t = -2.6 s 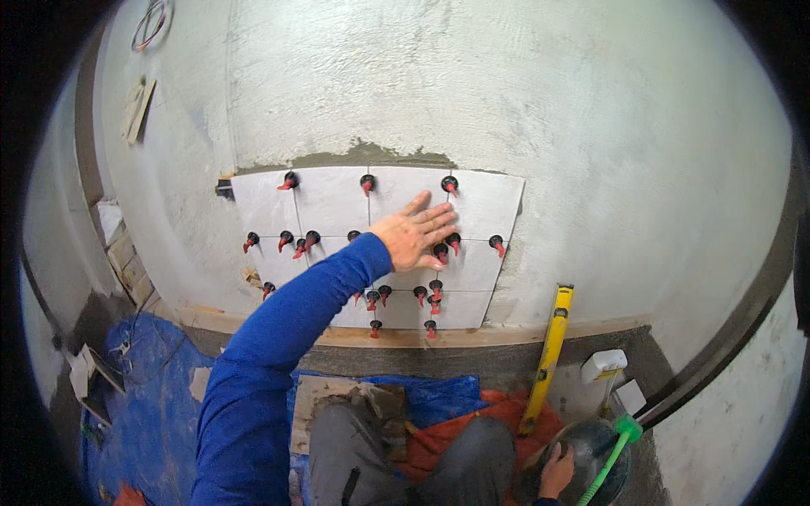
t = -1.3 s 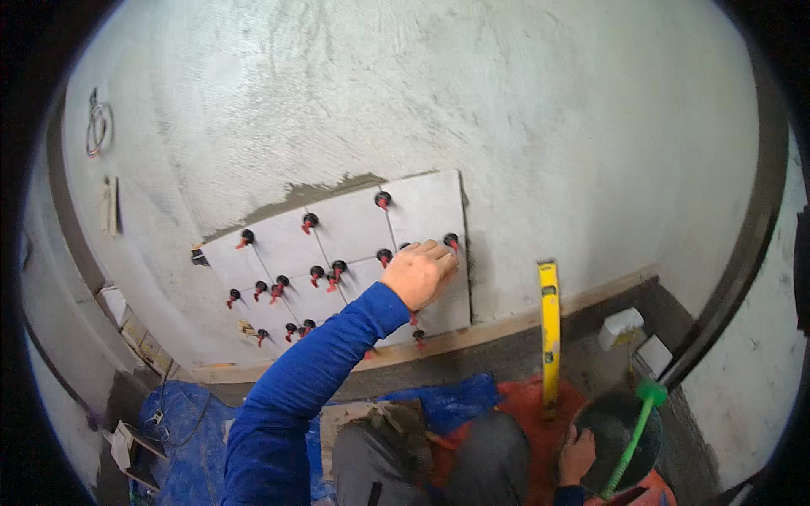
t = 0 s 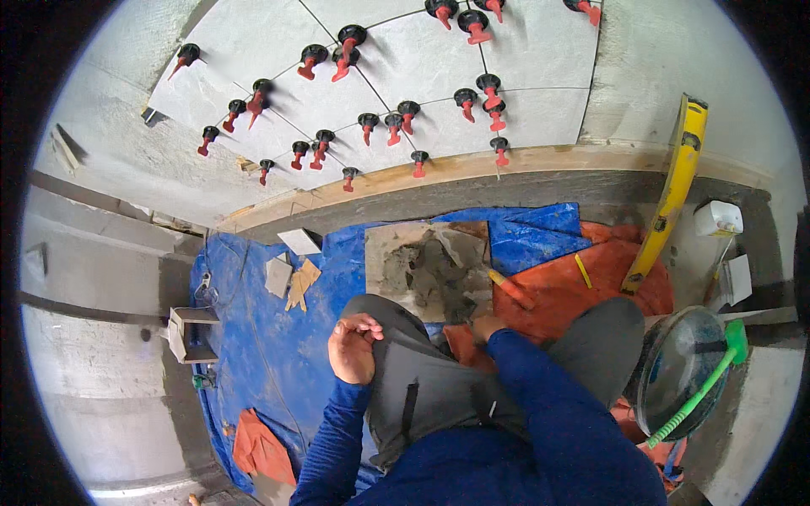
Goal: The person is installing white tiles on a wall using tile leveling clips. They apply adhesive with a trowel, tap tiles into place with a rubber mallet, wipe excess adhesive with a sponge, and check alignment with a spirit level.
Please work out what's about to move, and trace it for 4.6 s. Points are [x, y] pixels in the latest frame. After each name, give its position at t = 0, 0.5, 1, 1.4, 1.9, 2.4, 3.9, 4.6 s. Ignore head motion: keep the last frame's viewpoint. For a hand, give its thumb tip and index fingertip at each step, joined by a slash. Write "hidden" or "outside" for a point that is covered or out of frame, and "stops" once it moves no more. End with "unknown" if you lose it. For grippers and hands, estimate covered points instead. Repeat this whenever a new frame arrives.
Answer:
trowel with blue and white handle: [466, 311] [422, 281] [400, 278] [397, 297] [353, 269] [346, 282] [334, 281] [348, 282]
trowel with yellow-orange handle: [491, 275] [491, 275] [475, 257] [443, 292] [455, 258] [423, 281] [443, 274] [467, 280]
left hand: [334, 325]/[362, 329] [436, 300]/[434, 301] [407, 294]/[410, 300] [402, 301]/[406, 306] [357, 292]/[351, 287] [337, 295]/[342, 280] [342, 294]/[335, 277] [354, 294]/[344, 276]
right hand: [474, 328]/[476, 326] [442, 282]/[446, 291] [479, 279]/[487, 260] [455, 308]/[456, 288] [458, 272]/[463, 259] [432, 307]/[435, 289] [450, 293]/[454, 276] [468, 287]/[471, 286]

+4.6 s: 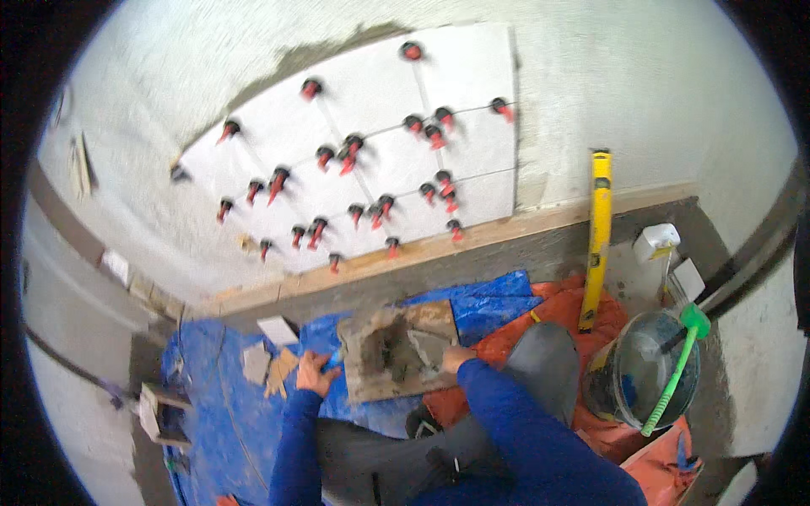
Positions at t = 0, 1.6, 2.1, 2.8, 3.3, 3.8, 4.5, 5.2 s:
trowel with blue and white handle: [333, 362] [555, 208] [537, 239] [550, 163] [569, 131] [548, 191] [536, 103] [558, 135]
right hand: [441, 363]/[444, 362] [572, 226]/[569, 214] [553, 251]/[550, 240] [583, 182]/[574, 165] [594, 141]/[582, 131] [570, 205]/[561, 189] [561, 128]/[561, 105] [589, 151]/[583, 132]

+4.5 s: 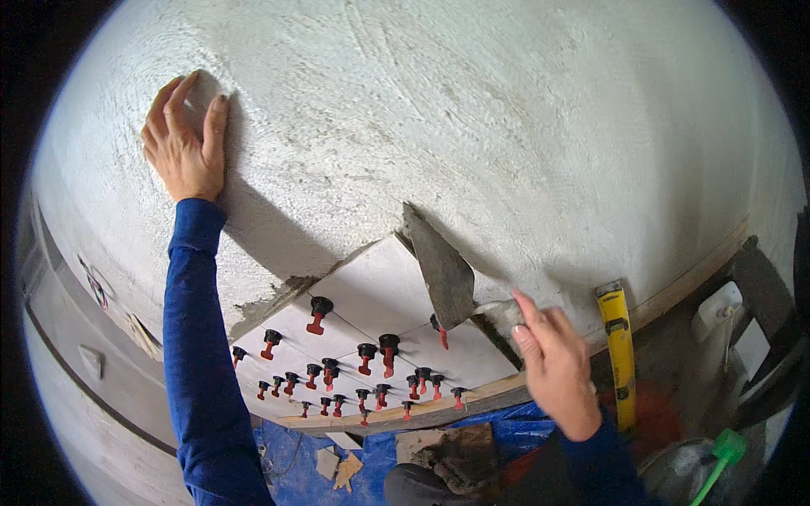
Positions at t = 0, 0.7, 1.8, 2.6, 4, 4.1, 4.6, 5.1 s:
trowel with blue and white handle: [481, 307] [510, 349] [472, 318] [520, 290] [550, 332] [514, 313] [245, 263] [314, 191]
left hand: [222, 102]/[197, 74] [232, 101]/[202, 75] [238, 98]/[207, 73] [236, 95]/[208, 71] [251, 89]/[214, 63] [238, 96]/[211, 69] [188, 160]/[162, 130] [188, 163]/[165, 130]
right hand: [517, 333]/[519, 294] [551, 362]/[550, 327] [496, 358]/[503, 322] [562, 322]/[557, 286] [599, 345]/[589, 309] [573, 317]/[556, 276] [237, 254]/[237, 240] [301, 162]/[311, 153]

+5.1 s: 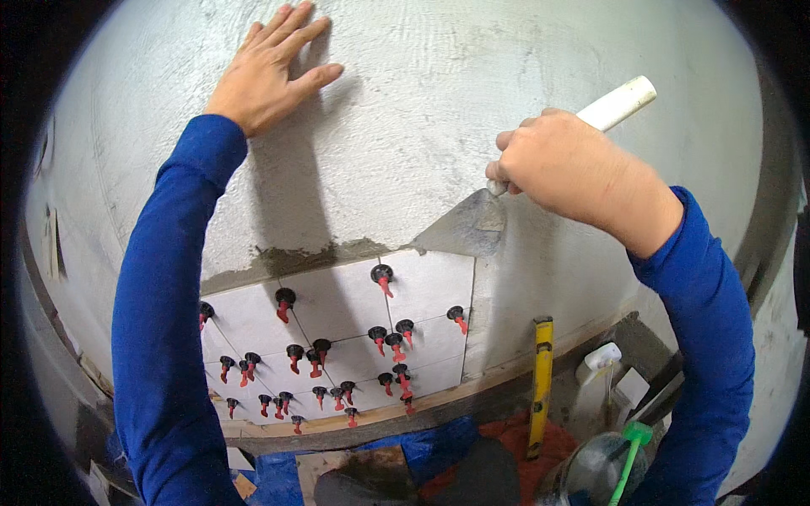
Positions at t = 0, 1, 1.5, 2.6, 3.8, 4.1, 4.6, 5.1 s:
yellow spirit level: [540, 387] [540, 387] [540, 387] [540, 387] [540, 387] [540, 387] [540, 387] [560, 349]
trowel with blue and white handle: [504, 187] [503, 310] [507, 343] [479, 429] [430, 479] [408, 472] [420, 474] [420, 474]
left hand: [331, 72]/[317, 22] [294, 69]/[290, 21] [291, 64]/[282, 25] [495, 361]/[509, 329] [342, 483]/[358, 477] [321, 499]/[341, 490] [317, 492]/[340, 486] [321, 492]/[344, 485]
right hand: [519, 171]/[518, 169] [509, 324]/[508, 305] [519, 352]/[516, 338] [480, 439]/[468, 433] [427, 478]/[436, 470] [408, 479]/[405, 471] [530, 406]/[559, 393] [540, 394]/[561, 372]

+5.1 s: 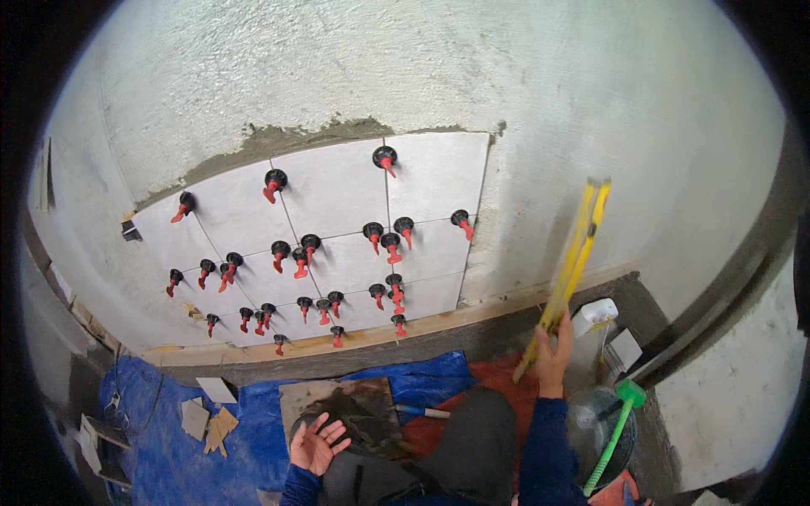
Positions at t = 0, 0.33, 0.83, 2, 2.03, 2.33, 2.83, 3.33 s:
yellow spirit level: [567, 278] [545, 223] [550, 246] [539, 258] [538, 254] [506, 221] [476, 198] [462, 182]
left hand: [300, 423]/[325, 416] [289, 427]/[315, 418] [283, 430]/[307, 419] [290, 430]/[313, 421] [290, 430]/[314, 421] [290, 427]/[315, 417] [287, 431]/[309, 418] [280, 432]/[306, 417]
right hand: [539, 331]/[562, 310] [522, 306]/[510, 283] [518, 311]/[519, 283] [506, 320]/[506, 300] [504, 317]/[504, 298] [485, 284]/[484, 269] [453, 255]/[458, 239] [445, 237]/[452, 222]

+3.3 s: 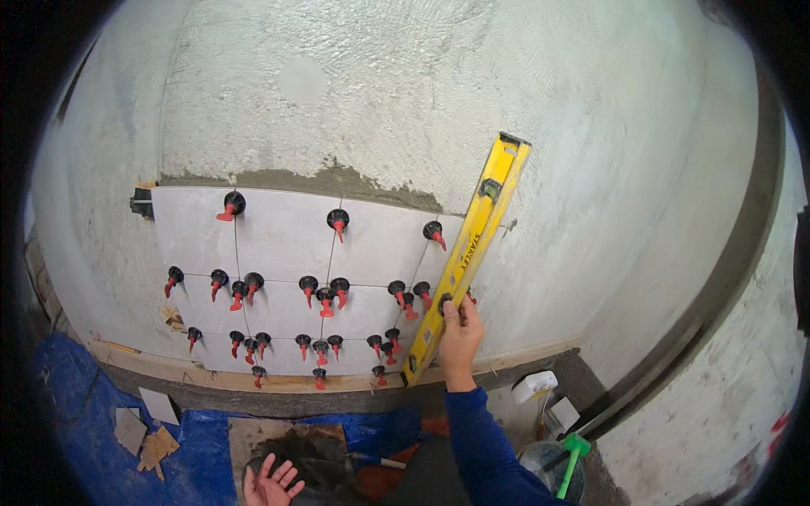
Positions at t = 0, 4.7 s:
yellow spirit level: [466, 259] [541, 360]
right hand: [448, 303]/[453, 291] [507, 384]/[517, 379]

